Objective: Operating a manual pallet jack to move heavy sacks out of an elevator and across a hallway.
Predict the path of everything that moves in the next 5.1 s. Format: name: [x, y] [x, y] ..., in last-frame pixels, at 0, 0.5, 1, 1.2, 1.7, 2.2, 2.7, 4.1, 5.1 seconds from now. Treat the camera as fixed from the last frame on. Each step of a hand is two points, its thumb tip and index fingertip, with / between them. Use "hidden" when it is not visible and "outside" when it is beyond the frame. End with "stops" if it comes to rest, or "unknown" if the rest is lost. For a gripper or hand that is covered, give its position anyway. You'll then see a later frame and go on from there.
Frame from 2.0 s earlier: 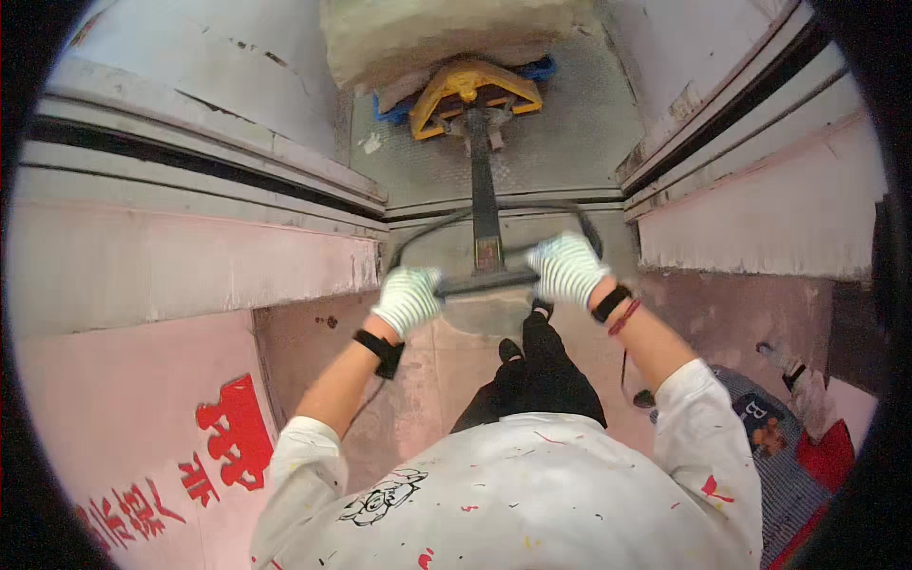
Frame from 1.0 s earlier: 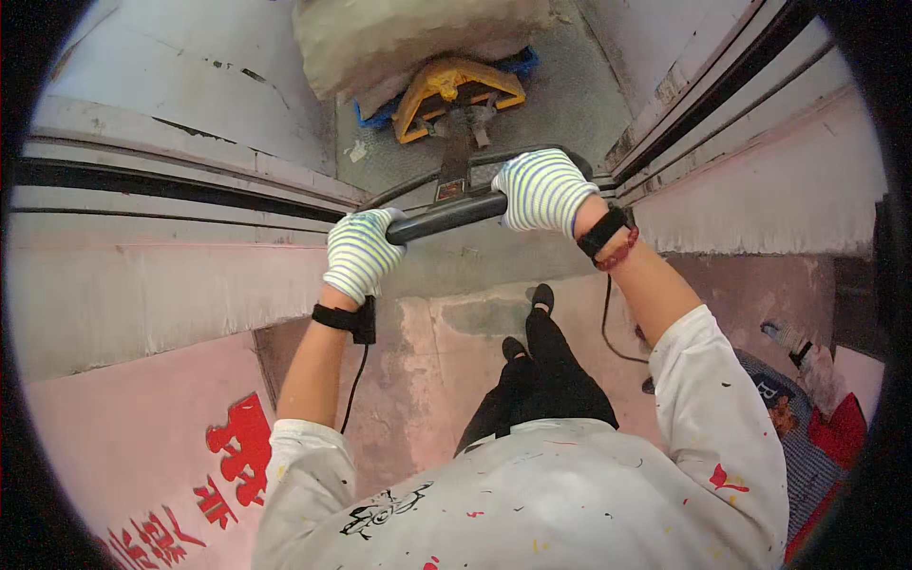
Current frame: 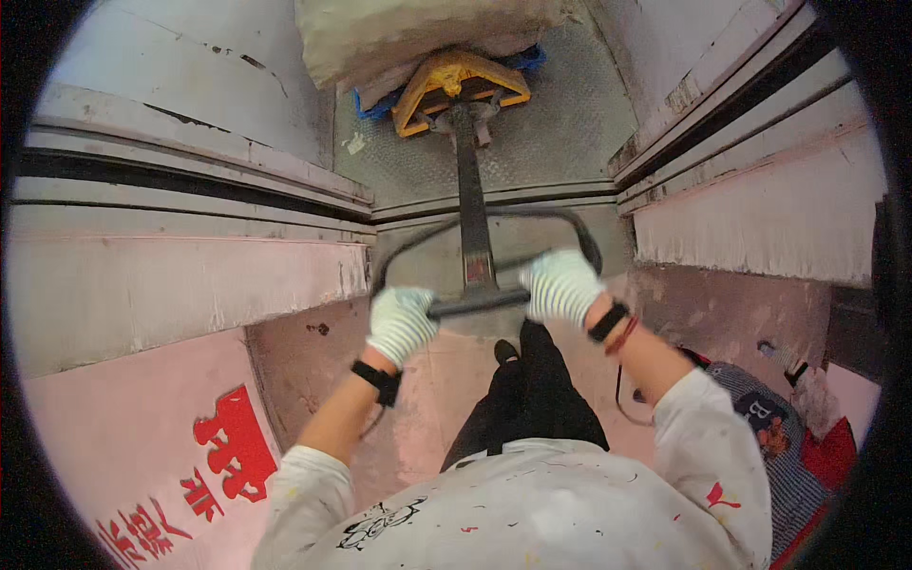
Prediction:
left hand: [433, 318]/[428, 308] [434, 315]/[432, 300] [463, 355]/[460, 351] [456, 347]/[453, 343] [446, 341]/[444, 332] [429, 302]/[431, 285] [466, 354]/[463, 350] [423, 292]/[423, 276] [441, 323]/[438, 313]
right hand: [537, 297]/[539, 289] [535, 302]/[541, 284] [537, 347]/[541, 340] [542, 337]/[547, 329] [535, 330]/[542, 315] [538, 283]/[540, 268] [529, 350]/[541, 340] [527, 269]/[529, 259] [532, 306]/[533, 295]

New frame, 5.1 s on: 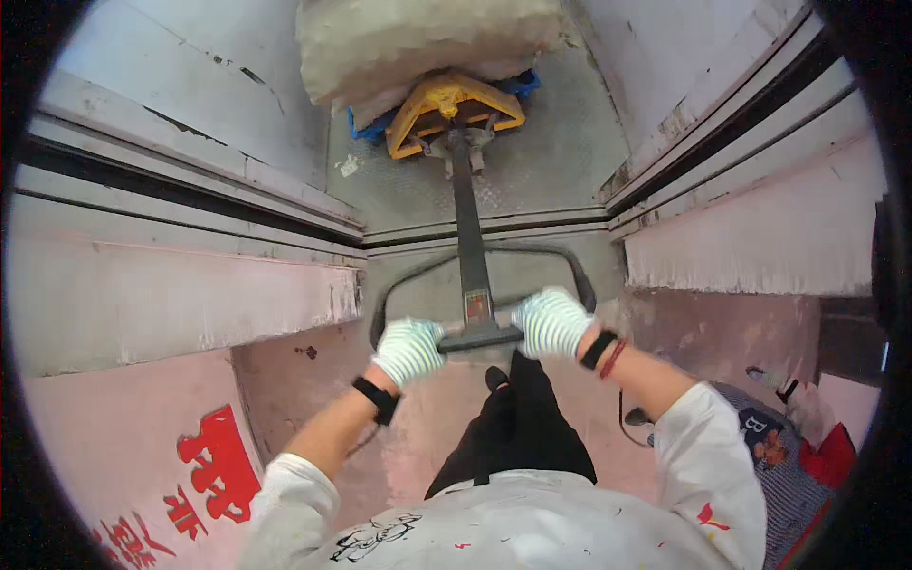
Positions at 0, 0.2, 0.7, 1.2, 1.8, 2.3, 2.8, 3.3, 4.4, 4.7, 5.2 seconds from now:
yellow pallet jack with black handle: [453, 117] [450, 116] [452, 112] [449, 115] [441, 117] [457, 122] [451, 115] [445, 128] [460, 105] [462, 113] [502, 148]
stack of beige sacks on blue pallet: [433, 37] [433, 37] [433, 37] [433, 37] [433, 37] [433, 37] [433, 37] [433, 37] [433, 37] [433, 37] [518, 21]
left hand: [438, 351]/[434, 340] [461, 379]/[459, 377] [426, 306]/[426, 284] [465, 374]/[461, 373] [453, 358]/[453, 349] [438, 324]/[439, 302] [467, 375]/[466, 371] [427, 265]/[424, 251] [444, 318]/[440, 305] [482, 372]/[479, 368] [477, 327]/[465, 309]
right hand: [530, 333]/[531, 322] [523, 376]/[531, 369] [525, 282]/[524, 271] [531, 368]/[532, 360] [535, 351]/[538, 339] [528, 305]/[528, 292] [526, 371]/[528, 362] [521, 247]/[519, 237] [523, 299]/[522, 295] [537, 366]/[539, 356] [552, 303]/[551, 293]

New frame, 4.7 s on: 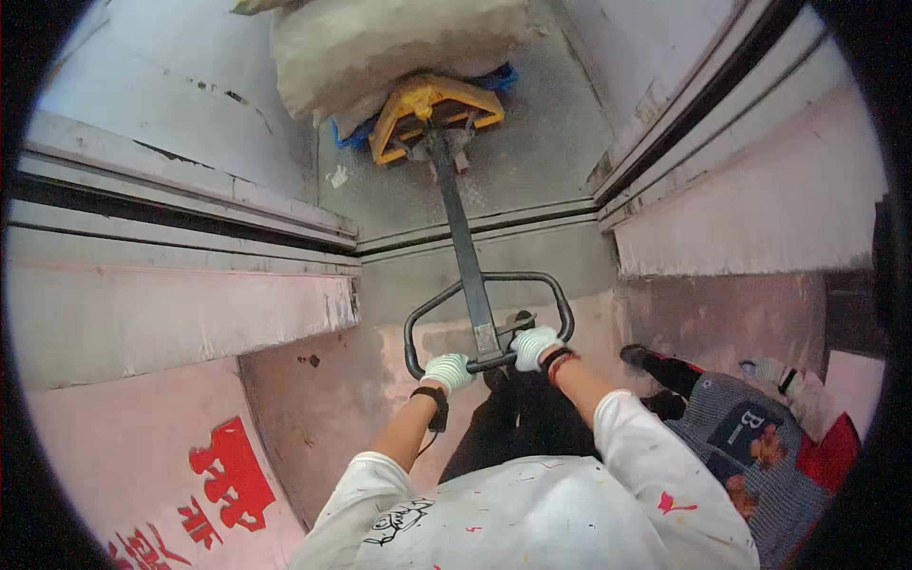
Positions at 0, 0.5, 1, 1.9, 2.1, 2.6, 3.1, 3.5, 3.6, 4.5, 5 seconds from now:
yellow pallet jack with black handle: [430, 118] [461, 150] [450, 179] [463, 366] [478, 413] [493, 523] outside outside outside outside outside
stack of beige sacks on blue pallet: [402, 40] [413, 16] [403, 39] [405, 102] [418, 148] [438, 287] [481, 485] outside outside outside outside
left hand: [468, 371]/[466, 367] [454, 327]/[443, 310] [463, 340]/[455, 326] [473, 468]/[468, 452] [497, 487]/[491, 469] [506, 548]/[500, 536] outside outside outside outside outside
right hand: [522, 363]/[524, 352] [526, 299]/[527, 289] [530, 322]/[533, 307] [516, 461]/[519, 444] [534, 481]/[540, 464] [543, 530]/[550, 515] outside outside outside outside outside

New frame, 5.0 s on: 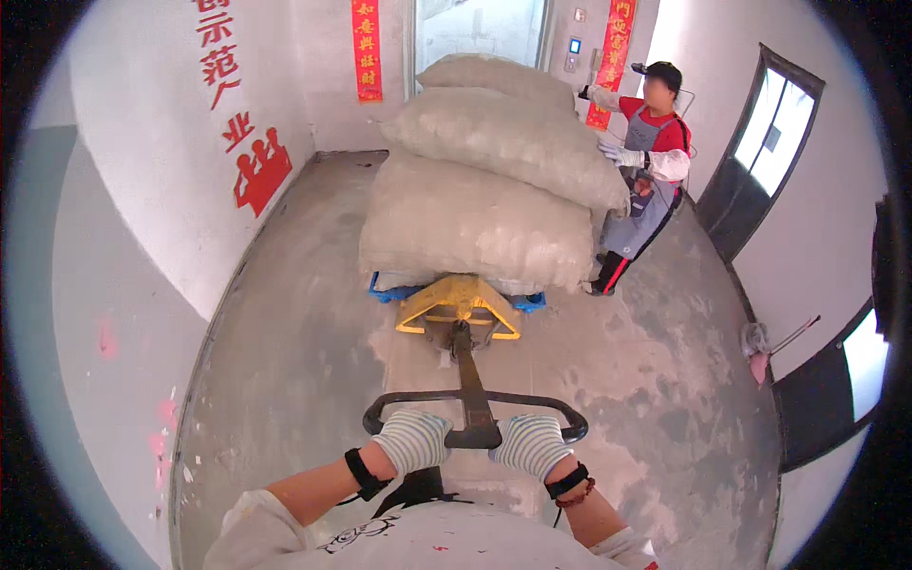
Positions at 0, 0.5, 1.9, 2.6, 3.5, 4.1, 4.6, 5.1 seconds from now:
yellow pallet jack with black handle: [460, 308] [427, 501] hidden hidden hidden hidden hidden hidden
stack of beige sacks on blue pallet: [487, 188] [464, 381] hidden hidden hidden hidden hidden hidden
left hand: [444, 447]/[438, 435] outside unknown
right hand: [494, 445]/[510, 439] outside unknown

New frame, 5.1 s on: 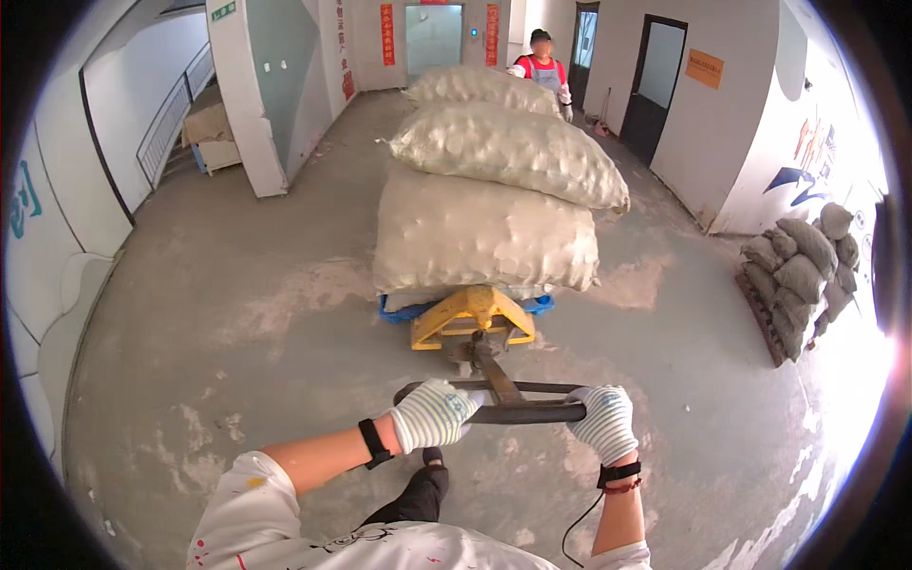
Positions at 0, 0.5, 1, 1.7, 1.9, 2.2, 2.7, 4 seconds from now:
yellow pallet jack with black handle: [475, 319] [453, 463] [332, 513] [261, 452] [254, 395] [259, 351] [257, 323] [430, 431]
stack of beige sacks on blue pallet: [493, 197] [461, 289] [339, 261] [319, 180] [327, 151] [327, 158] [325, 158] [443, 227]
left hand: [465, 426]/[468, 402] [483, 433]/[476, 422] [381, 431]/[383, 423] [341, 278]/[338, 251] [351, 248]/[350, 208] [356, 208]/[360, 185] [390, 217]/[394, 196] [523, 279]/[525, 263]
right hand: [572, 413]/[573, 403] [611, 425]/[616, 412] [648, 452]/[659, 436] [620, 424]/[639, 360] [607, 403]/[611, 314] [527, 399]/[552, 322] [307, 321]/[338, 271] [587, 401]/[611, 377]

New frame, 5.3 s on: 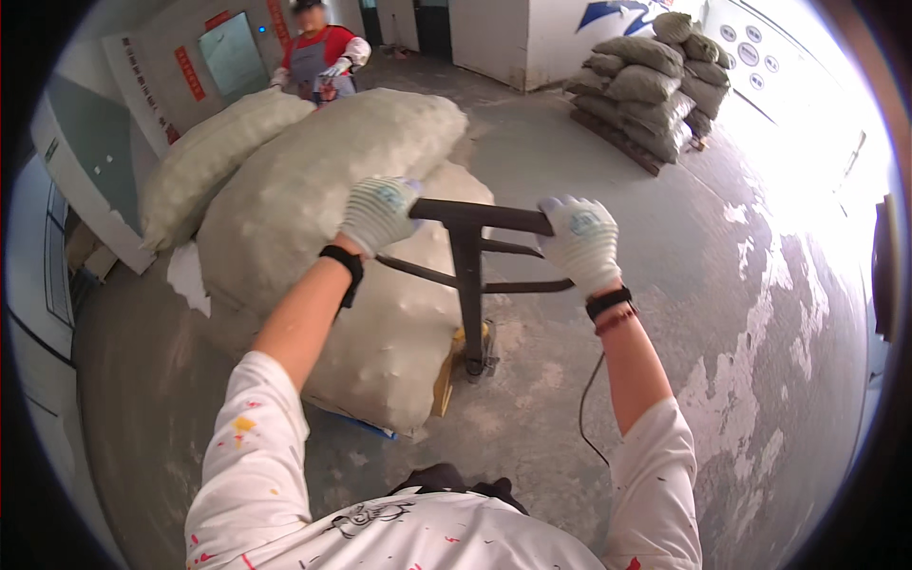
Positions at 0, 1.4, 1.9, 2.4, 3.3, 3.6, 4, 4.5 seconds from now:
yellow pallet jack with black handle: [463, 356] [489, 307] [489, 315] [505, 340] [512, 395] [514, 384] [551, 361] [572, 341]
stack of beige sacks on blue pallet: [321, 235] [335, 247] [334, 266] [344, 327] [324, 398] [315, 382] [369, 365] [423, 317]
left hand: [418, 215]/[413, 197] [406, 215]/[388, 199] [398, 226]/[382, 212] [426, 256]/[404, 247] [435, 327]/[421, 331] [446, 315]/[435, 318] [471, 344]/[456, 350] [490, 376]/[473, 389]
right hand: [542, 231]/[549, 215] [508, 168]/[508, 152] [500, 176]/[493, 158] [507, 169]/[500, 156] [455, 176]/[441, 152] [446, 164]/[428, 143] [448, 220]/[416, 161] [465, 208]/[440, 166]

